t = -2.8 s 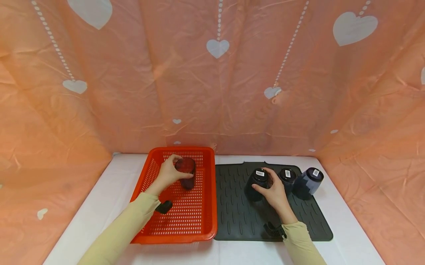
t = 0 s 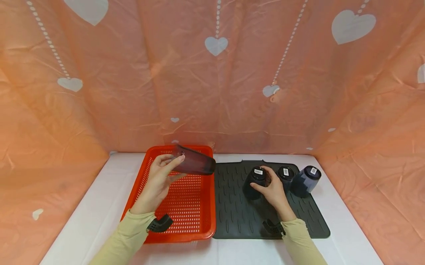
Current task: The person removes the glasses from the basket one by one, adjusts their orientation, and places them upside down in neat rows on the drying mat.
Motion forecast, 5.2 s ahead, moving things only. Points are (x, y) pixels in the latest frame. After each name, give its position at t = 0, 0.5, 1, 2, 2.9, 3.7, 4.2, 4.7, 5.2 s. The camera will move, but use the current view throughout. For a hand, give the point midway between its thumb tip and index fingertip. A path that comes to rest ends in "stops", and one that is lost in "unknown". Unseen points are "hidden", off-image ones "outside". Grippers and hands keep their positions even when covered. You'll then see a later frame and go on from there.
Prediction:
dark purple translucent glass: (194, 162) (198, 163) (204, 163) (211, 166) (217, 165) (222, 164) (226, 165) (228, 166) (232, 166)
left hand: (174, 157) (178, 158) (184, 158) (192, 160) (197, 160) (205, 159) (209, 159) (211, 161) (215, 162)
right hand: (253, 176) (253, 176) (254, 176) (253, 176) (253, 164) (240, 165) (234, 163) (234, 165) (240, 163)

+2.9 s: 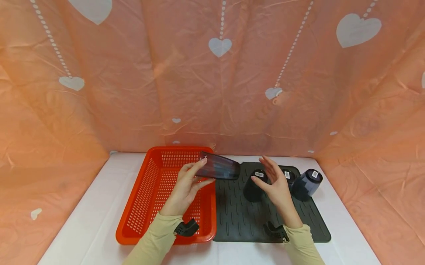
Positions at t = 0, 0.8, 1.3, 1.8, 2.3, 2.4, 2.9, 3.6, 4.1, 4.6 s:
dark purple translucent glass: (218, 167) (224, 166) (227, 167) (229, 168) (234, 168) (235, 168) (244, 165) (243, 170) (237, 176) (234, 182)
left hand: (199, 162) (207, 161) (211, 161) (213, 162) (216, 164) (217, 165) (202, 169) (182, 171) (172, 171) (158, 170)
right hand: (255, 167) (241, 167) (236, 165) (236, 167) (241, 165) (244, 164) (252, 161) (243, 164) (237, 171) (232, 175)

